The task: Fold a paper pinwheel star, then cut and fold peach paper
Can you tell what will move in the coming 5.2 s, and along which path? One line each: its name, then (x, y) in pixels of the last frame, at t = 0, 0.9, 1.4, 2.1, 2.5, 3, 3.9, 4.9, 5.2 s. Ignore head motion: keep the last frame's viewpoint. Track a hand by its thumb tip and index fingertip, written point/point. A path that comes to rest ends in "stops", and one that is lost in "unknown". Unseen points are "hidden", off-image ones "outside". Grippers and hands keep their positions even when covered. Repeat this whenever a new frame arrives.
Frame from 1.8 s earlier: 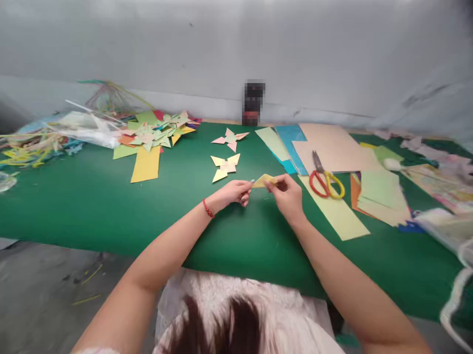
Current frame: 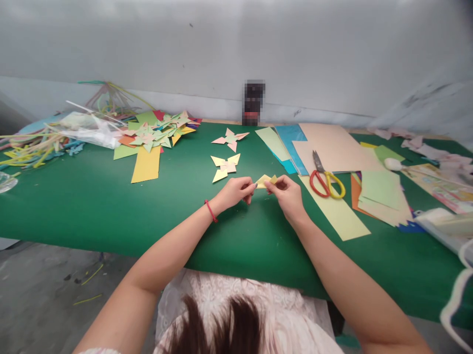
left hand: (258, 186)/(251, 194) (258, 187)/(253, 194) (262, 189)/(254, 196) (259, 189)/(254, 196) (261, 190)/(255, 196) (263, 189)/(259, 196) (261, 189)/(256, 197) (263, 190)/(258, 198) (264, 194)/(261, 199)
right hand: (266, 182)/(274, 187) (264, 183)/(270, 187) (263, 184)/(270, 187) (263, 184)/(269, 187) (262, 185)/(268, 188) (260, 186)/(267, 190) (259, 189)/(261, 191) stops

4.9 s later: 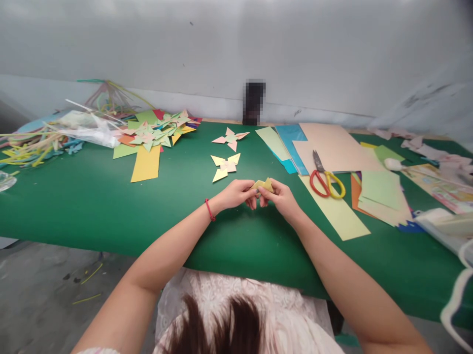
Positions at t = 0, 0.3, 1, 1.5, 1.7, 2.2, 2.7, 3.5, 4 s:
left hand: (263, 190)/(258, 197) (264, 194)/(260, 199) (264, 199)/(265, 202) (263, 201)/(265, 203) (261, 202)/(265, 203) (264, 198)/(263, 202) (263, 195)/(263, 200) (264, 198)/(266, 200) (260, 204)/(263, 204)
right hand: (260, 188)/(262, 192) (259, 188)/(263, 194) (260, 189)/(263, 196) (257, 191)/(261, 198) (258, 191)/(260, 198) (257, 191)/(262, 197) (260, 188)/(260, 195) (259, 190)/(260, 197) (257, 192)/(259, 202)

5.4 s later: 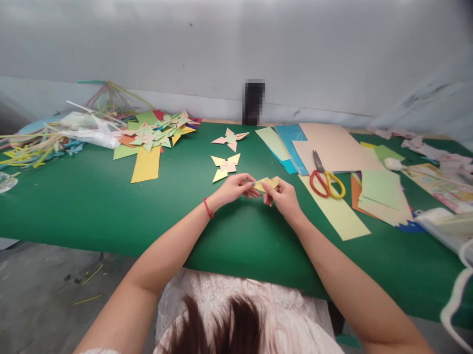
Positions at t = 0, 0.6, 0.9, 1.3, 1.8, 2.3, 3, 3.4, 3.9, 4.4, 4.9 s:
folded yellow paper point: (265, 184) (265, 184) (265, 183) (264, 183) (260, 188) (260, 188) (257, 194) (256, 194) (256, 188) (256, 185) (255, 184)
left hand: (259, 183)/(257, 187) (258, 185)/(256, 185) (259, 183)/(256, 184) (260, 184)/(258, 184) (262, 187)/(255, 194) (264, 194)/(257, 197) (261, 202)/(258, 207) (257, 201)/(255, 207) (256, 189)/(251, 189) (263, 191)/(259, 199) (260, 192)/(254, 200)
right hand: (263, 183)/(268, 191) (263, 182)/(266, 190) (263, 182)/(264, 187) (268, 179)/(266, 187) (260, 185)/(263, 195) (260, 187)/(265, 197) (256, 194)/(262, 202) (256, 196)/(260, 202) (260, 189)/(262, 196) (260, 187)/(262, 195) (259, 190)/(258, 199)

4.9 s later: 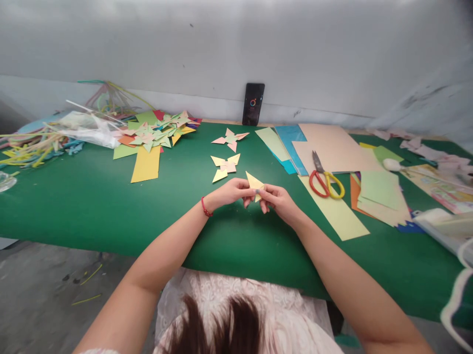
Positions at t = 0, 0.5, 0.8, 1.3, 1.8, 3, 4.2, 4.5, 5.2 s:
left hand: (260, 192)/(254, 200) (259, 190)/(254, 198) (258, 193)/(251, 200) (261, 193)/(259, 198) (261, 196)/(261, 201) (261, 194)/(256, 201) (259, 193)/(248, 202) (234, 169)/(231, 176) (228, 173)/(219, 159)
right hand: (259, 190)/(257, 199) (260, 188)/(260, 198) (258, 191)/(259, 202) (259, 189)/(262, 197) (258, 191)/(263, 193) stops

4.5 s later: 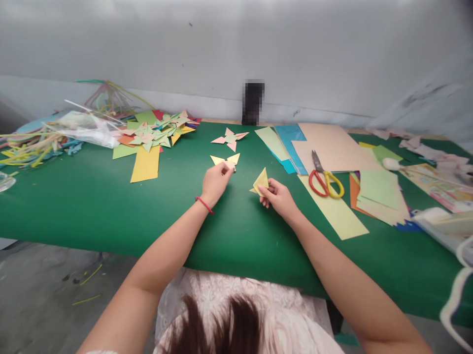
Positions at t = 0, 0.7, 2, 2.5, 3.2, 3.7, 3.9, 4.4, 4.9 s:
folded yellow paper point: (261, 182) (261, 183) (264, 181) (260, 187) (255, 191) (262, 184) (264, 185) (267, 185) (268, 186)
yellow paper star with peach centre: (225, 164) (229, 165) (250, 183) (247, 193) (245, 204) (247, 202) (247, 201) (248, 199) (249, 196)
left hand: (234, 169)/(230, 176) (227, 173)/(219, 159) (251, 194)/(258, 182) (240, 183)/(248, 181) (246, 202)/(250, 200) (249, 198)/(250, 198) (248, 199)/(250, 198) (247, 197)/(250, 195) (251, 191)/(251, 184)
right hand: (258, 187)/(261, 190) (257, 188)/(260, 191) (260, 186)/(257, 184) (257, 193)/(251, 188) (253, 198)/(251, 199) (257, 190)/(255, 190) stops

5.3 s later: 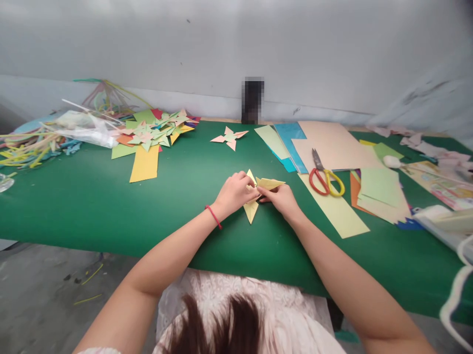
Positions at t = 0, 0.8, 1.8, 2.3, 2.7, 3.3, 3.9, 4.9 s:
yellow paper star with peach centre: (249, 197) (249, 197) (247, 189) (248, 187) (248, 188) (243, 194) stops
left hand: (256, 192)/(253, 189) (258, 194)/(254, 195) (255, 190)/(254, 190) (256, 189)/(256, 189) (257, 187)/(256, 176) (250, 192)/(247, 188) stops
right hand: (257, 188)/(258, 186) (257, 188)/(259, 187) (257, 188)/(264, 190) (259, 187)/(263, 188) (259, 187)/(264, 187) (254, 193)/(259, 193) (256, 193)/(265, 196) (254, 195)/(254, 193)

